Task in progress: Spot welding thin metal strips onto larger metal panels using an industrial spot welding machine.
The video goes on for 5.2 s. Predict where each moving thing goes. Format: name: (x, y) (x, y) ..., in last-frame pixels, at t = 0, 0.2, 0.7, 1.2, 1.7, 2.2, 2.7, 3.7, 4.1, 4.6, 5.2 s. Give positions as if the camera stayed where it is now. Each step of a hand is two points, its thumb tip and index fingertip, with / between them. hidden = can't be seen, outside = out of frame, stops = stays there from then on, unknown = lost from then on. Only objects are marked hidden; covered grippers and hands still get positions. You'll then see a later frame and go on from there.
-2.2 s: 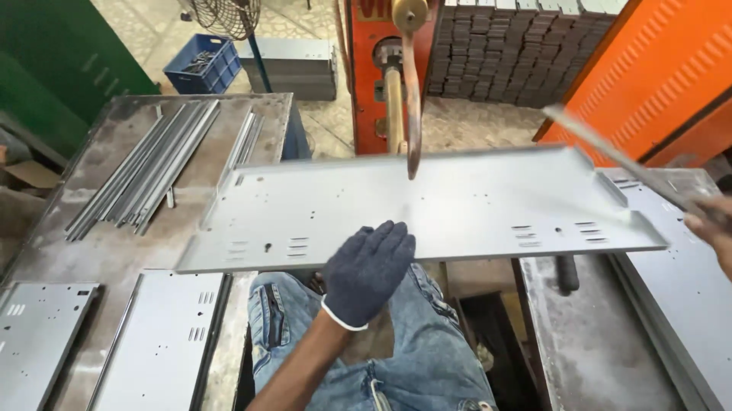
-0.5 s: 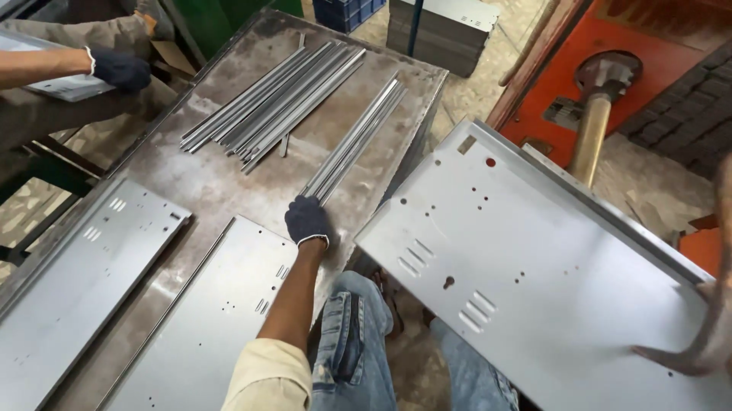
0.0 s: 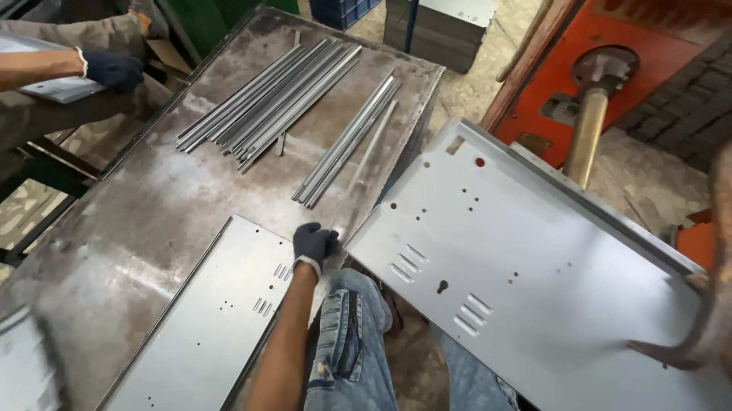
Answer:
grey metal panel with vent slots: hidden hidden (589, 312) (618, 337) (641, 348) (625, 332) (620, 339) (629, 362) outside outside outside
long metal spacer bar: hidden hidden (659, 233) (657, 239) (697, 253) (672, 245) (686, 258) (671, 262) (645, 319) (656, 322) outside
thin metal strip: (366, 166) (368, 177) (370, 149) (643, 330) (687, 268) (660, 256) (665, 258) (656, 266) (635, 323) (648, 327) outside
left hand: (329, 229)/(324, 224) (334, 235)/(340, 242) (199, 273)/(207, 255) (439, 261)/(432, 239) (490, 204)/(476, 184) (451, 184)/(456, 173) (471, 197)/(472, 175) (456, 196)/(461, 191) (437, 245)/(434, 240) (438, 245)/(437, 237) (524, 287)/(526, 281)

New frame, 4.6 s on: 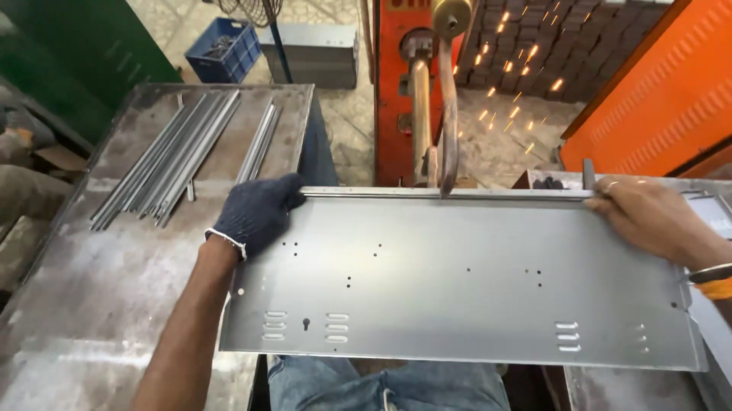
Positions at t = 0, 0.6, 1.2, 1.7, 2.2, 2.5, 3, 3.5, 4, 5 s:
grey metal panel with vent slots: (455, 272) (532, 283) (557, 288) (609, 283) (605, 301) (567, 290) (394, 269) (369, 280) (350, 292) (315, 326)
long metal spacer bar: (446, 192) (519, 203) (541, 209) (583, 203) (585, 221) (560, 210) (389, 191) (374, 205) (352, 206) (335, 242)
thin metal strip: (444, 198) (519, 209) (538, 214) (579, 208) (580, 227) (554, 216) (389, 197) (368, 210) (347, 212) (323, 249)
left hand: (296, 198)/(295, 194) (364, 205)/(365, 201) (395, 197)/(394, 183) (426, 168)/(425, 164) (425, 173)/(430, 174) (424, 181)/(417, 177) (273, 200)/(253, 183) (424, 212)/(404, 211) (407, 217)/(392, 214) (361, 250)/(345, 253)
right hand: (590, 199)/(605, 198) (551, 214)/(571, 212) (563, 219)/(583, 204) (613, 214)/(639, 212) (619, 234)/(644, 232) (591, 226)/(625, 225) (514, 194)/(517, 196) (491, 206)/(494, 206) (479, 214)/(495, 214) (484, 232)/(483, 223)

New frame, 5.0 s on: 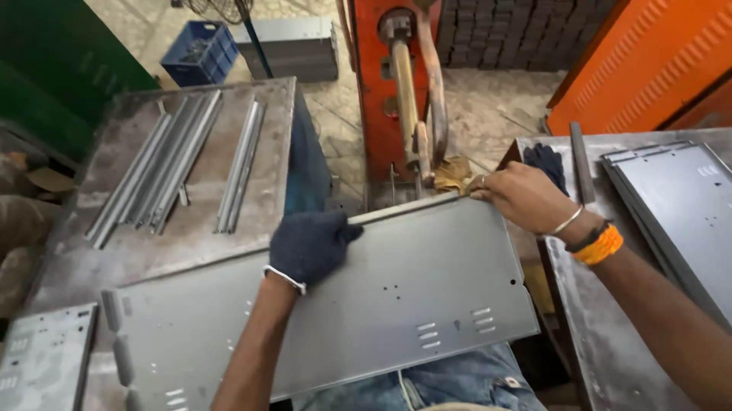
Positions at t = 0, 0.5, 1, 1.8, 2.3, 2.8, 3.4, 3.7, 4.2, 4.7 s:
grey metal panel with vent slots: (320, 306) (408, 354) (407, 362) (169, 406) (162, 372) stops
grey metal panel with vent slots: (686, 217) (686, 217) (686, 217) (686, 217) (686, 217) (686, 217) outside outside (578, 252) (435, 183)
long metal spacer bar: (332, 226) (407, 281) (448, 278) (416, 247) (495, 306) (712, 314) outside outside outside (694, 148)
thin metal strip: (320, 234) (396, 289) hidden hidden hidden hidden hidden hidden hidden hidden
left hand: (358, 230)/(343, 236) (452, 292)/(432, 286) (420, 296)/(417, 288) (126, 349)/(108, 342) (460, 272)/(473, 283) (581, 284)/(583, 289) (589, 272)/(589, 276) (605, 227)/(602, 218) (506, 283)/(526, 273) (433, 236)/(441, 212)
right hand: (479, 198)/(477, 189) (479, 287)/(478, 262) (508, 286)/(520, 256) (463, 269)/(468, 262) (495, 322)/(504, 315) (679, 281)/(693, 276) outside outside unknown

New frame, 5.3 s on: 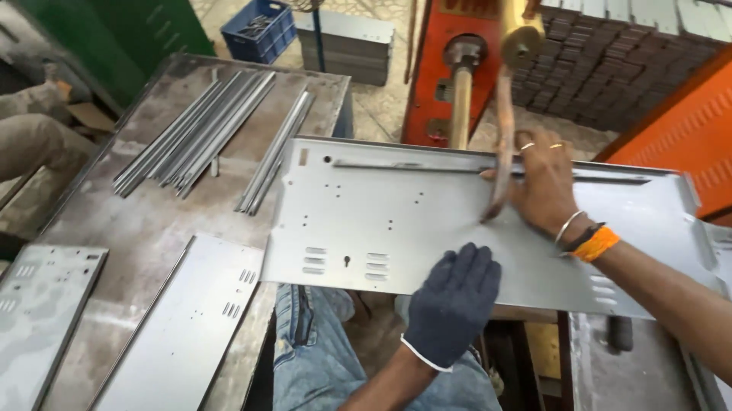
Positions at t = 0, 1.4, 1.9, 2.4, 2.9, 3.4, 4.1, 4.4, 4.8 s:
grey metal panel with vent slots: (480, 228) hidden hidden (477, 206) (468, 211) (474, 224) (474, 221) (472, 217) (471, 210)
long metal spacer bar: (498, 171) hidden hidden (510, 152) (490, 144) (487, 150) (493, 152) (496, 149) (493, 146)
thin metal strip: hidden (282, 158) (274, 171) (287, 165) (254, 196) (360, 201) (477, 158) (481, 155) (479, 151)
left hand: (479, 287)/(486, 263) (254, 215)/(251, 215) (267, 209)/(259, 203) (286, 221)/(278, 222) (219, 270)/(229, 268) (198, 213)/(204, 205) (342, 129)/(334, 130) (329, 142)/(330, 137) (331, 129)/(336, 113)

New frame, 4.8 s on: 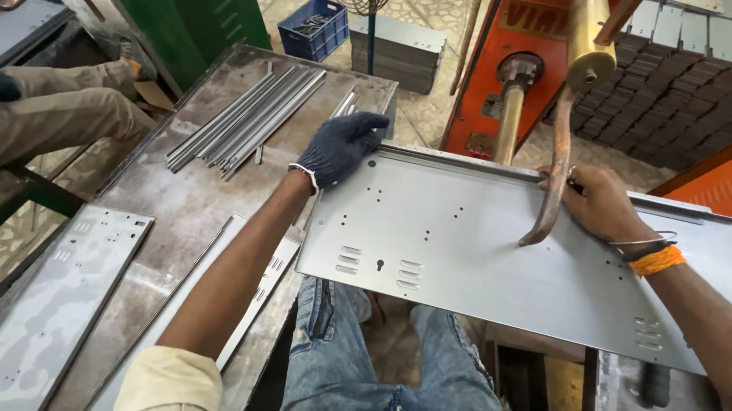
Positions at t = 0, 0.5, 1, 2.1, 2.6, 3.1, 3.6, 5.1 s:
grey metal panel with vent slots: (511, 240) (510, 246) (517, 254) (501, 322) (547, 329) (585, 353) (640, 359) (443, 289)
long metal spacer bar: (543, 176) (543, 178) (532, 180) (514, 234) (569, 242) (596, 263) (643, 264) (465, 209)
thin metal strip: (526, 179) (530, 182) (521, 185) (510, 240) (560, 246) (589, 268) (635, 270) (461, 214)
left hand: (378, 139)/(385, 124) (393, 154)/(393, 140) (383, 150)/(381, 150) (353, 202)/(356, 198) (389, 201)/(392, 193) (421, 220)/(429, 213) (491, 204)/(491, 194) (452, 224)/(448, 198)
right hand: (552, 189)/(546, 182) (556, 189)/(549, 180) (683, 222)/(686, 212) (684, 283)/(689, 285) (598, 264)/(612, 258) (618, 276)/(636, 280) (656, 279)/(685, 282) (583, 242)/(590, 253)

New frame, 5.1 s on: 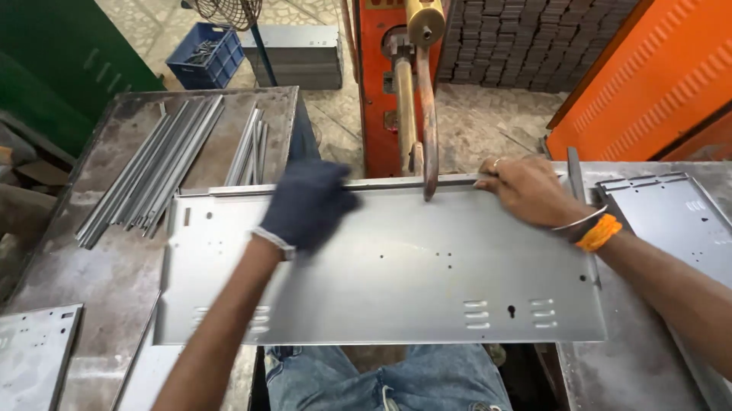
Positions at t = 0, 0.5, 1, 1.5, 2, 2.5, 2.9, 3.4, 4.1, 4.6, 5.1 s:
grey metal panel with vent slots: (375, 263) (355, 279) (313, 295) (283, 295) (312, 347) (379, 384) (373, 375) (330, 375) outside (224, 293) (224, 293)
long metal spacer bar: (372, 183) (356, 198) (313, 207) (287, 216) (328, 255) (408, 305) (419, 305) (482, 282) (352, 277) (444, 299) (690, 316)
thin metal strip: (372, 188) (351, 203) (309, 213) (284, 222) (311, 265) (381, 312) (380, 311) (331, 303) hidden hidden hidden
left hand: (359, 200)/(350, 178) (405, 203)/(391, 201) (360, 213)/(342, 215) (332, 220)/(313, 223) (353, 261)/(336, 263) (418, 325)/(402, 314) (415, 331)/(402, 314) (318, 306)/(315, 303) (86, 394)/(71, 386) (411, 277)/(423, 282) (546, 299)/(551, 300)
right hand: (482, 179)/(492, 185) (472, 193)/(477, 193) (460, 202)/(473, 195) (453, 203)/(466, 208) (469, 232)/(466, 219) (443, 321)/(440, 291) (436, 317)/(441, 288) (542, 284)/(551, 272) (373, 289)/(384, 285) (444, 313)/(458, 306) (653, 285)/(663, 286)

